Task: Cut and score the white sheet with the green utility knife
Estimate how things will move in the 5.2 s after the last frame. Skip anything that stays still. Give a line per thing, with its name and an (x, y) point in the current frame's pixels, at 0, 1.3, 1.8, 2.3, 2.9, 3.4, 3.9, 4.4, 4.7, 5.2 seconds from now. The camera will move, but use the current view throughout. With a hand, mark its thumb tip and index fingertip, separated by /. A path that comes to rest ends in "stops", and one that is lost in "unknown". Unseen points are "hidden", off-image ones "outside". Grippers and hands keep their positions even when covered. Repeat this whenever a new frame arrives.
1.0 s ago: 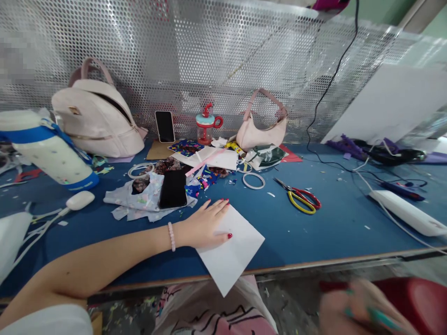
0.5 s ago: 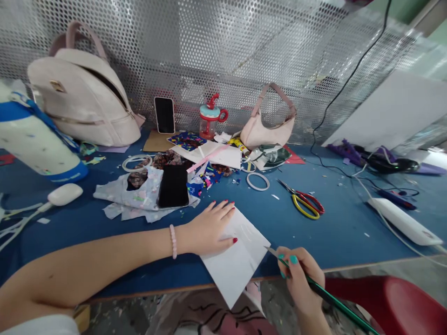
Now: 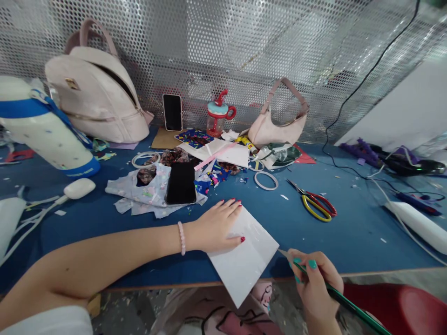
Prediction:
white sheet: (242, 251) (242, 251) (242, 251) (242, 251) (242, 251) (241, 249) (238, 253) (231, 257) (233, 257) (237, 257)
green utility knife: (327, 288) (335, 303) (335, 303) (334, 304) (333, 305) (330, 300) (311, 301) (298, 290) (296, 306) (281, 312)
left hand: (243, 240)/(243, 209) (247, 257)/(242, 210) (243, 257)/(242, 210) (236, 232)/(241, 211) (236, 231)/(242, 210) (235, 228)/(243, 211) (236, 234)/(248, 216) (236, 241)/(250, 227) (233, 231)/(245, 225) (232, 204)/(243, 200)

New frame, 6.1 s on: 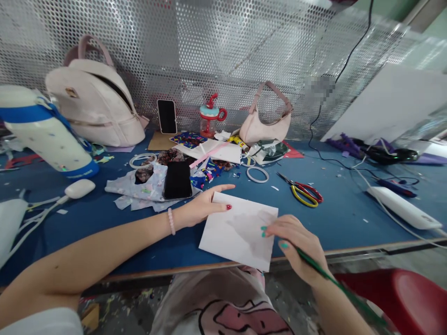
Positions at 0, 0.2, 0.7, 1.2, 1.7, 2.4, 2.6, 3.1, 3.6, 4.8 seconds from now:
green utility knife: (318, 269) (292, 213) (254, 193) (253, 195) (254, 195) (256, 199) (260, 198) (267, 198) (277, 195) (258, 201)
left hand: (233, 209)/(233, 187) (230, 205)/(224, 181) (229, 224)/(224, 195) (226, 227)/(227, 198) unknown
right hand: (277, 240)/(264, 235) (256, 204)/(256, 207) (231, 199)/(239, 202) (230, 204)/(238, 206) (231, 205)/(238, 208) (234, 208)/(241, 210) (236, 208)/(244, 211) (244, 207)/(254, 210) (254, 202)/(262, 205) (234, 202)/(241, 212)

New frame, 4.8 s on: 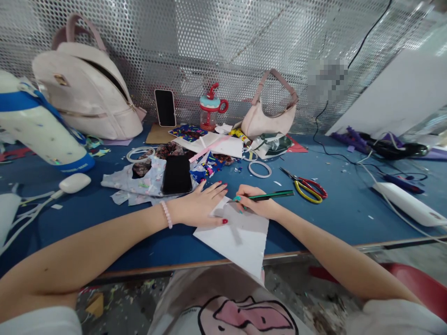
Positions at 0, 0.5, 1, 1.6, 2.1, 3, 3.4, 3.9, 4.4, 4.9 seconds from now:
white sheet: (234, 231) (232, 237) (226, 226) (235, 221) (230, 191) (234, 216) (234, 215) (238, 207) (216, 134) (224, 142)
green utility knife: (260, 197) (263, 197) (270, 187) (277, 184) (276, 196) (269, 213) (268, 216) (280, 194) (287, 193) (282, 194)
left hand: (226, 223)/(228, 193) (223, 226)/(231, 195) (224, 214)/(223, 206) (219, 235)/(233, 207) (225, 212)/(225, 188) (216, 212)/(235, 201) (215, 237)/(235, 205) (217, 227)/(234, 195) (203, 178)/(206, 139) (208, 185)/(210, 146)
right hand: (235, 198)/(242, 208) (239, 198)/(244, 205) (255, 187)/(252, 195) (256, 181)/(253, 187) (258, 203)/(254, 207) (243, 225)/(243, 227) (242, 224)/(242, 226) (257, 194)/(257, 197) (279, 191)/(277, 199) (269, 193)/(264, 196)

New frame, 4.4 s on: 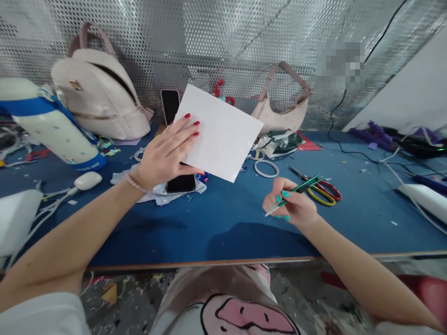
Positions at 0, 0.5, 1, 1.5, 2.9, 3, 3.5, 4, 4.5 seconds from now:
white sheet: (215, 132) (223, 140) (238, 208) (238, 208) (238, 208) (238, 208) (238, 208) (238, 215) (244, 212)
green utility knife: (292, 195) (286, 194) (280, 209) (277, 215) (286, 222) (286, 220) (287, 214) (276, 218) (273, 215)
left hand: (203, 177)/(205, 138) (208, 184)/(210, 144) (216, 216)/(230, 207) (215, 216)/(229, 207) (215, 216)/(229, 208) (215, 216)/(229, 208) (215, 216)/(230, 208) (220, 211)/(229, 213) (225, 217)/(235, 208)
right hand: (283, 192)/(281, 200) (273, 193)/(267, 196) (251, 221)/(255, 219) (246, 225)/(253, 227) (253, 228)/(261, 234) (253, 227)/(261, 233) (252, 219)/(259, 224) (247, 230)/(249, 231) (245, 224)/(246, 226)

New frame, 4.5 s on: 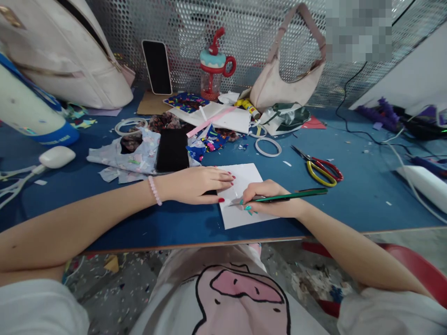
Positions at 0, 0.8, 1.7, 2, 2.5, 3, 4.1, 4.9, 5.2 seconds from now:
green utility knife: (277, 197) (285, 192) (276, 207) (277, 210) (278, 213) (287, 216) (309, 225) (288, 214) (277, 213)
right hand: (245, 207)/(245, 208) (246, 194)/(255, 200) (240, 207)/(244, 211) (240, 206)/(246, 214) (242, 207)/(253, 216) (246, 211)/(259, 222) (264, 216)/(295, 230) (250, 206)/(255, 215) (242, 208)/(247, 216)

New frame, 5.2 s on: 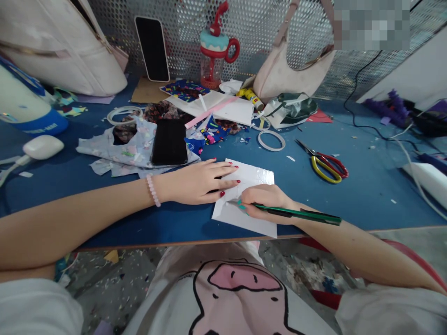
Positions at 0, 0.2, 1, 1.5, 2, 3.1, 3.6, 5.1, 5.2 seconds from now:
green utility knife: (281, 211) (280, 213) (283, 215) (289, 216) (297, 218) (312, 221) (321, 220) (282, 177) (283, 177)
right hand: (244, 205)/(248, 213) (243, 205)/(248, 214) (246, 205)/(254, 217) (246, 205)/(262, 219) (250, 206)/(276, 222) (265, 216)/(286, 225) (272, 216)/(294, 226) (264, 169)/(265, 165) (262, 170)/(265, 167)

